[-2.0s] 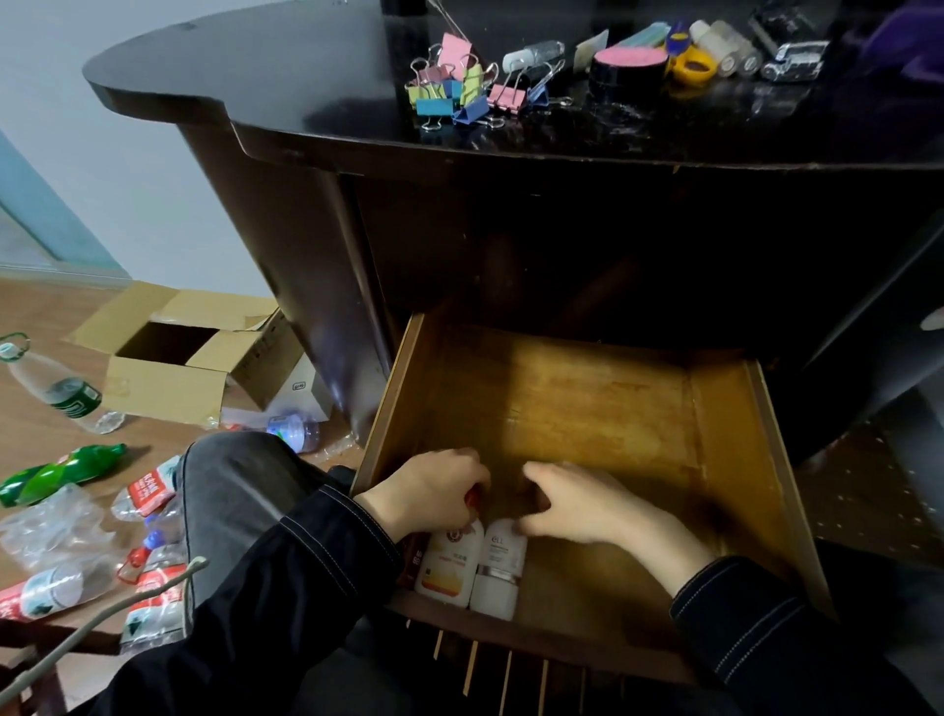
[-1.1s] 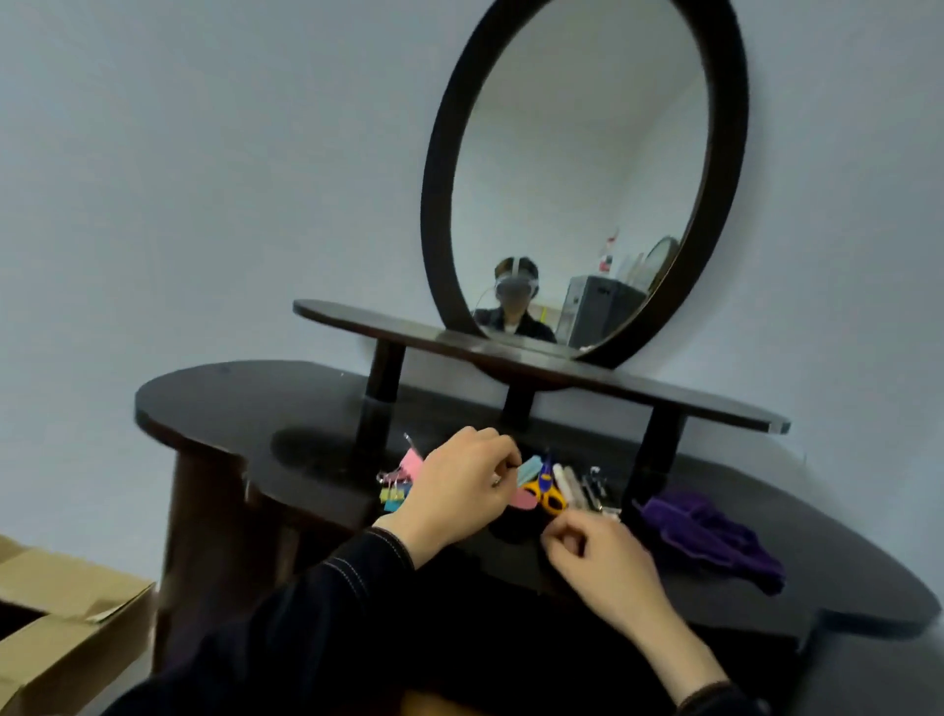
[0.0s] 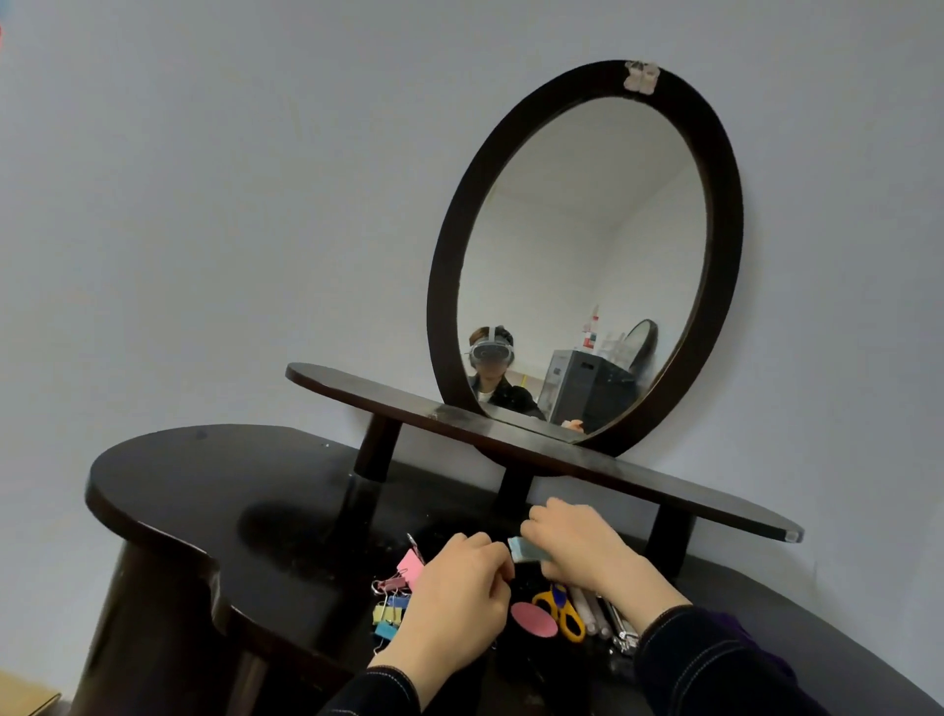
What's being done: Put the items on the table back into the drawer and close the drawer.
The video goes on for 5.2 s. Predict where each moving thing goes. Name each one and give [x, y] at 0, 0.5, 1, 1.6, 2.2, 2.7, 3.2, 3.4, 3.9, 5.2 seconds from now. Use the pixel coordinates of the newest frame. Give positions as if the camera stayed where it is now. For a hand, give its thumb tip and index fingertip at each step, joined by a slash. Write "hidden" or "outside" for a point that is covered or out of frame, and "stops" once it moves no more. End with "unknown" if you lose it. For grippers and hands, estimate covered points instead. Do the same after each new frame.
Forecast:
mint green pen: [518, 548] [579, 573] outside outside outside outside outside outside outside outside
light blue pen: [531, 552] [598, 576] outside outside outside outside outside outside outside outside
left hand: [500, 567]/[514, 568] [595, 587]/[588, 570] outside outside outside outside outside outside outside outside
right hand: [543, 554]/[532, 537] [565, 601]/[549, 584] outside outside outside outside outside outside outside outside

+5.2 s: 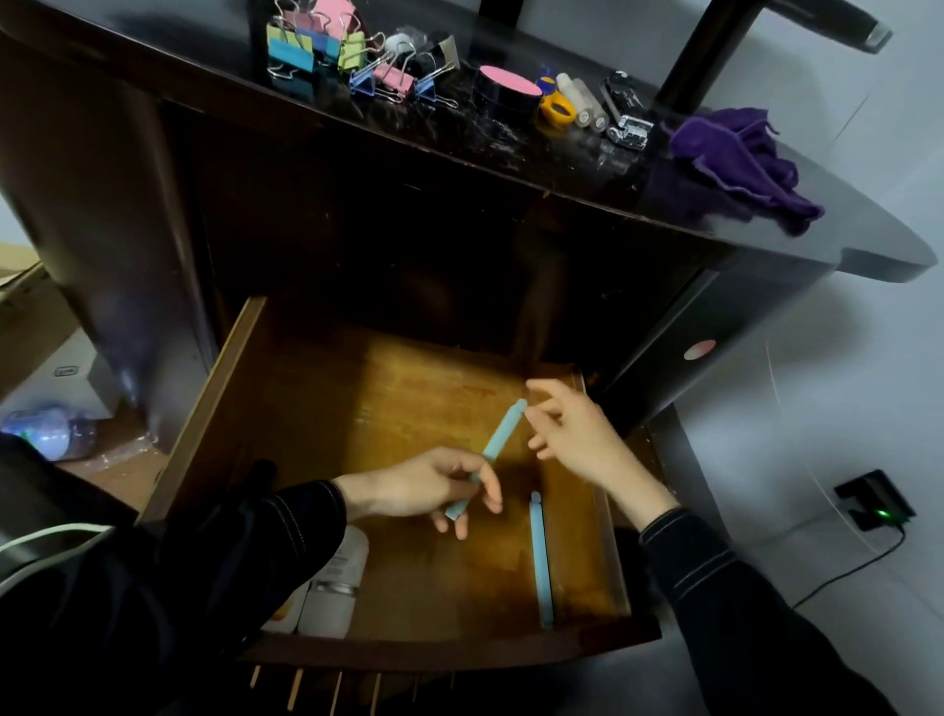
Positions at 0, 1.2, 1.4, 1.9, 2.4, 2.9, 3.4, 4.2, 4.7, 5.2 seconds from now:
mint green pen: [487, 459] [521, 561] [525, 561] [524, 561] [523, 562] [523, 562] [532, 562] [532, 561] [551, 570] hidden
light blue pen: [541, 559] [541, 559] [541, 559] [541, 559] [541, 559] [541, 559] [543, 561] [542, 561] [563, 571] hidden
right hand: [525, 409]/[522, 381] [523, 492]/[506, 491] [528, 443]/[518, 433] [573, 457]/[591, 428] [591, 446]/[589, 431] [606, 460]/[592, 437] [582, 468]/[596, 439] [580, 470]/[595, 442] [642, 379]/[634, 361] [636, 157]/[630, 169]

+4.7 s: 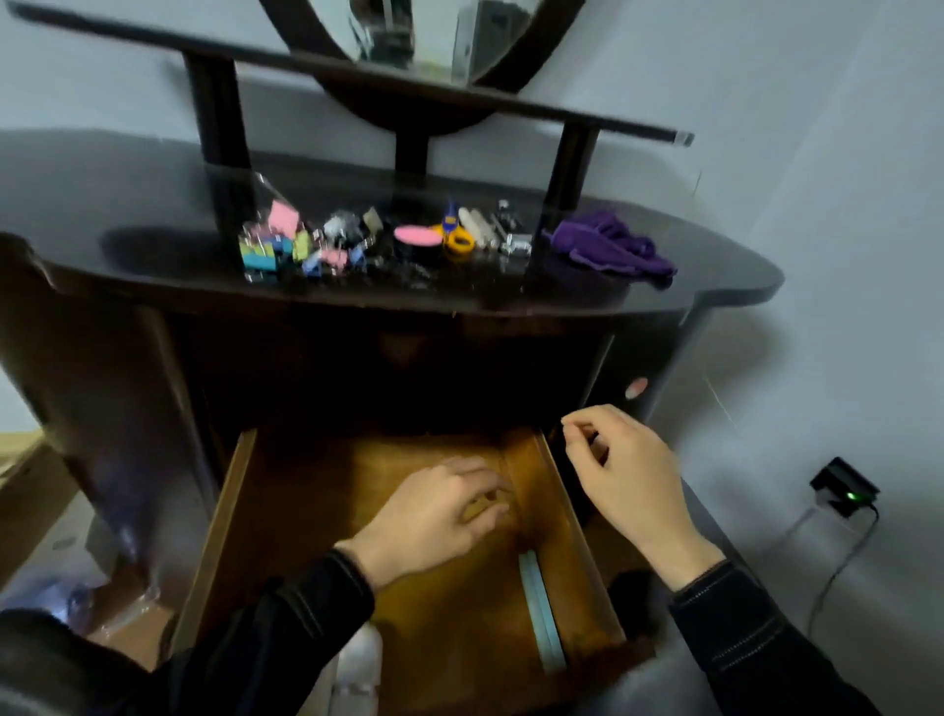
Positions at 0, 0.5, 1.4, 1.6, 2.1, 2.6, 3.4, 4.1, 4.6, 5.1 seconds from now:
orange and blue scissors: [454, 233] [454, 233] [454, 233] [454, 233] [454, 237] [453, 236] [508, 199] [517, 229] stops
left hand: [508, 503]/[514, 485] [476, 237]/[484, 235] [441, 244]/[442, 234] [442, 245]/[442, 233] [480, 250]/[449, 230] [468, 240]/[431, 233] [497, 228]/[487, 215] [476, 240]/[478, 235] [505, 252]/[492, 240] [499, 240]/[480, 231]
right hand: [570, 429]/[562, 416] [520, 270]/[519, 278] [480, 229]/[482, 231] [496, 215]/[506, 209] [508, 223]/[521, 214] [508, 224]/[520, 220] [509, 221]/[523, 124] [508, 224]/[535, 230] stops

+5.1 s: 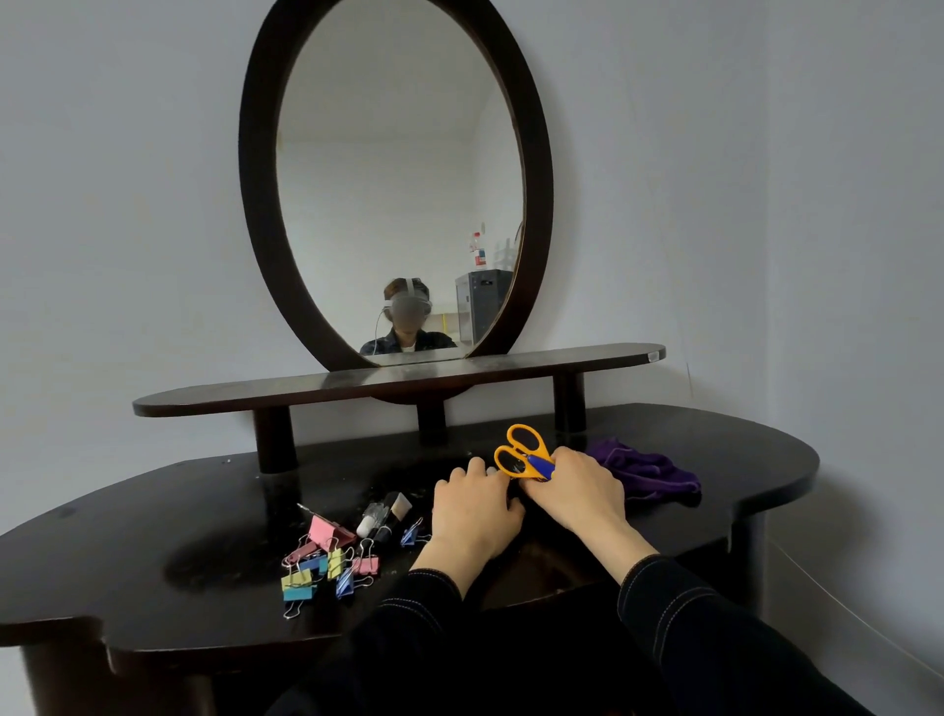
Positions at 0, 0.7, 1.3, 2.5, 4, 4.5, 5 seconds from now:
orange and blue scissors: [537, 462] [554, 470] outside outside outside outside outside
black and silver stapler: hidden [498, 440] outside outside outside outside outside
left hand: [516, 492]/[498, 485] [522, 446]/[521, 465] outside outside outside outside outside
right hand: [523, 474]/[550, 475] [509, 470]/[517, 462] [585, 707]/outside outside outside outside outside

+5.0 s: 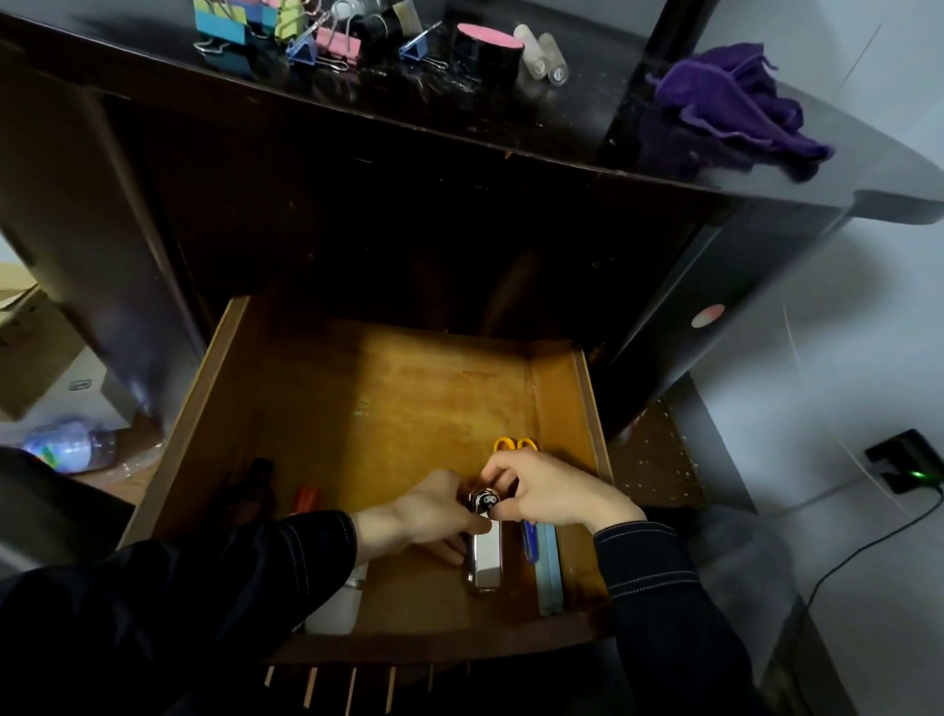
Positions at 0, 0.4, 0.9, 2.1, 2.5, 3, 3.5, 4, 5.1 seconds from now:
black and silver stapler: [485, 542] [486, 569] [500, 573] [515, 575] [515, 575] hidden hidden hidden hidden
pale pink cosmetic tube: [529, 52] [529, 52] [529, 52] [529, 52] [529, 52] [529, 52] [532, 41] [568, 3] outside
taupe cosmetic tube: [553, 58] [553, 58] [553, 58] [553, 58] [553, 58] [553, 58] [550, 41] [555, 15] [554, 8]
left hand: [486, 526]/[480, 512] [485, 546]/[480, 501] [482, 573]/[501, 515] [487, 523]/[502, 488] [506, 301]/[512, 288] [443, 15]/outside outside outside outside
right hand: [488, 512]/[475, 482] [515, 460]/[505, 449] [538, 452]/[536, 460] [537, 451]/[535, 457] [583, 218]/[565, 199] [570, 59]/[562, 75] [537, 41]/[562, 33] [569, 17]/[573, 33] [571, 23]/[554, 23]

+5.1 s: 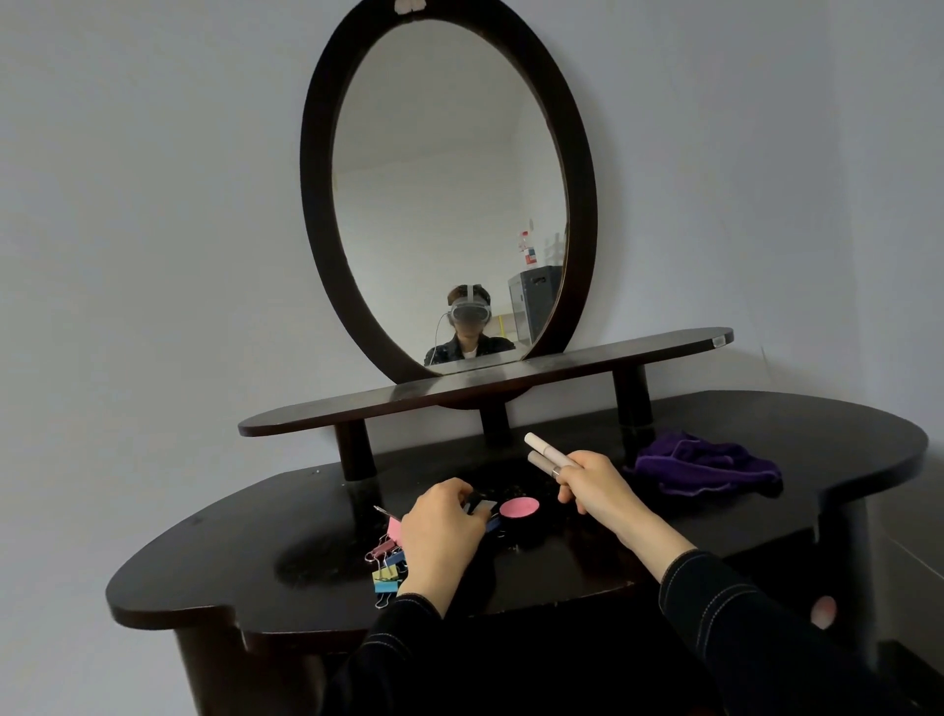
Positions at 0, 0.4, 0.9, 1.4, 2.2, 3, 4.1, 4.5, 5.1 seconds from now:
pale pink cosmetic tube: [553, 453] [552, 453] [551, 454] [553, 455] [551, 441] [537, 432] [538, 485] [545, 489] [569, 524]
taupe cosmetic tube: [549, 466] [548, 467] [548, 468] [548, 469] [541, 454] [520, 444] [523, 488] [528, 491] [514, 537]
black-handled makeup brushes: [481, 511] [481, 511] [491, 514] [493, 508] [470, 446] [520, 474] [488, 454] [490, 463] [485, 487]
left hand: [490, 497]/[470, 480] [480, 509]/[478, 483] [487, 522]/[491, 497] [476, 516]/[478, 495] [469, 465]/[477, 463] [528, 490]/[507, 488] [501, 451]/[514, 459] [501, 460]/[513, 469] [511, 465]/[532, 505]
right hand: [561, 475]/[552, 477] [561, 475]/[552, 477] [561, 475]/[552, 476] [561, 476]/[552, 478] [554, 464]/[546, 474] [533, 449]/[523, 463] [515, 499]/[510, 506] [518, 498]/[515, 505] [542, 511]/[530, 537]

